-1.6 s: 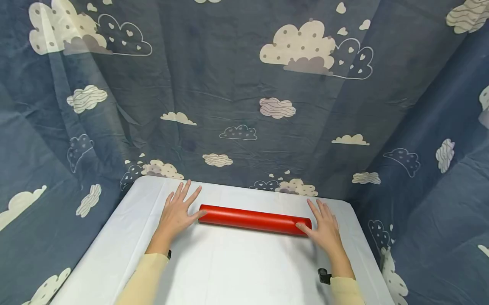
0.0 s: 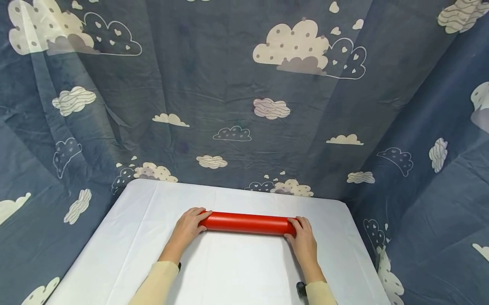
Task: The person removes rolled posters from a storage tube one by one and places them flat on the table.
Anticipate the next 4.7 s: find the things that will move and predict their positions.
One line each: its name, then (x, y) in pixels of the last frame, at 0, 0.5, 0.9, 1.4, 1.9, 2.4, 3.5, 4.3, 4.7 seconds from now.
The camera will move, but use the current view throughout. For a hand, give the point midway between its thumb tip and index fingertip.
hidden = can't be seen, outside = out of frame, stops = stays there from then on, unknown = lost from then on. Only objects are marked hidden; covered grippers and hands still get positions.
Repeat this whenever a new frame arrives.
red storage tube: (249, 223) (247, 225) (248, 226) (249, 231) stops
left hand: (216, 220) (216, 226) (216, 228) (217, 237) stops
right hand: (294, 226) (293, 221) (293, 222) (293, 223) (294, 224) (283, 217) (240, 222) (222, 237) (220, 239)

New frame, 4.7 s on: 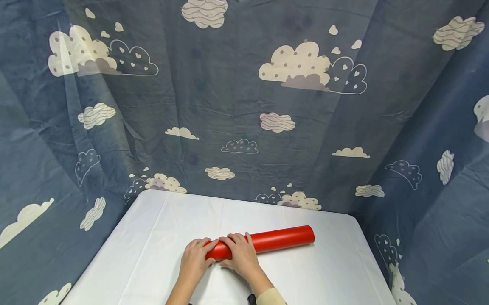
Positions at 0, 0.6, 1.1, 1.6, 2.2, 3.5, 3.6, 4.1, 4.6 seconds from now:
left hand: (223, 249) (224, 249) (204, 242) (207, 249) stops

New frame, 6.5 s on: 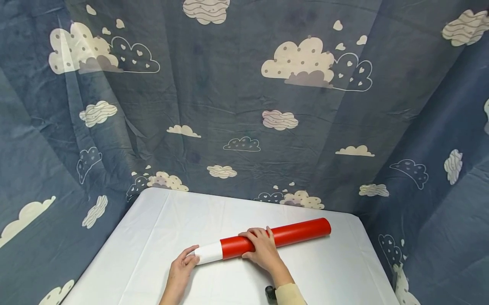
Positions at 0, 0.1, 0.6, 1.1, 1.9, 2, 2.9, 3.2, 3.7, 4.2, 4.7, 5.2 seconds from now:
red storage tube: (277, 236) (278, 237) (281, 236) (284, 236) (289, 234) (290, 234) (294, 233) (295, 233) (299, 233) (303, 232) (304, 232) (307, 232)
white rolled poster: (208, 252) (209, 253) (211, 252) (212, 252) (216, 252) (216, 252) (218, 251) (219, 251) (221, 251) (223, 250) stops

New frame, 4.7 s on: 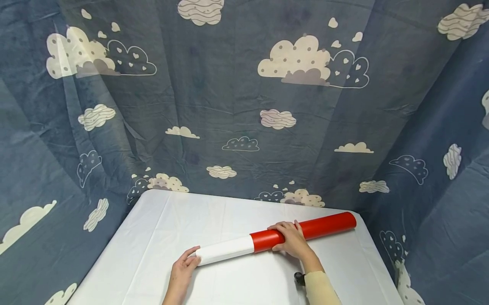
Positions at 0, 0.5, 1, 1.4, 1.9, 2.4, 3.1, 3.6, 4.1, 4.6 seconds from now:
left hand: (208, 249) (208, 249) (208, 249) (208, 249) (206, 249) (203, 250) (200, 250) (196, 251) (192, 251) (189, 252)

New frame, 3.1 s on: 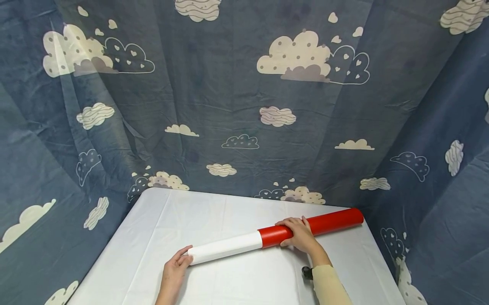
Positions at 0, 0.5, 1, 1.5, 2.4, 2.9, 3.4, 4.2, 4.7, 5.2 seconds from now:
white rolled poster: (225, 247) (224, 248) (222, 249) (220, 249) (218, 250) (216, 251) (214, 251) (209, 251) (205, 252) (201, 257)
left hand: (200, 248) (196, 249) (193, 249) (189, 250) (185, 253) (181, 253) (177, 254) (167, 256) (159, 256) (152, 256)

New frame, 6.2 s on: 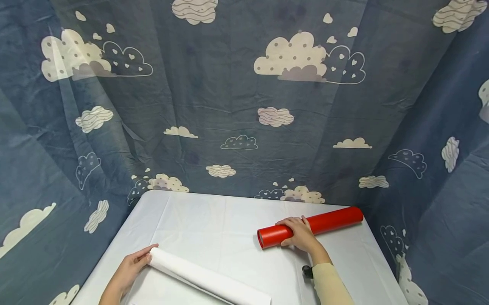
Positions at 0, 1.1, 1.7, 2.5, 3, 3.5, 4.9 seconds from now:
red storage tube: (312, 225) (317, 234) (317, 240) (315, 250) stops
right hand: (285, 233) (286, 230) (284, 228) (283, 224) (283, 223) (283, 223) (357, 254)

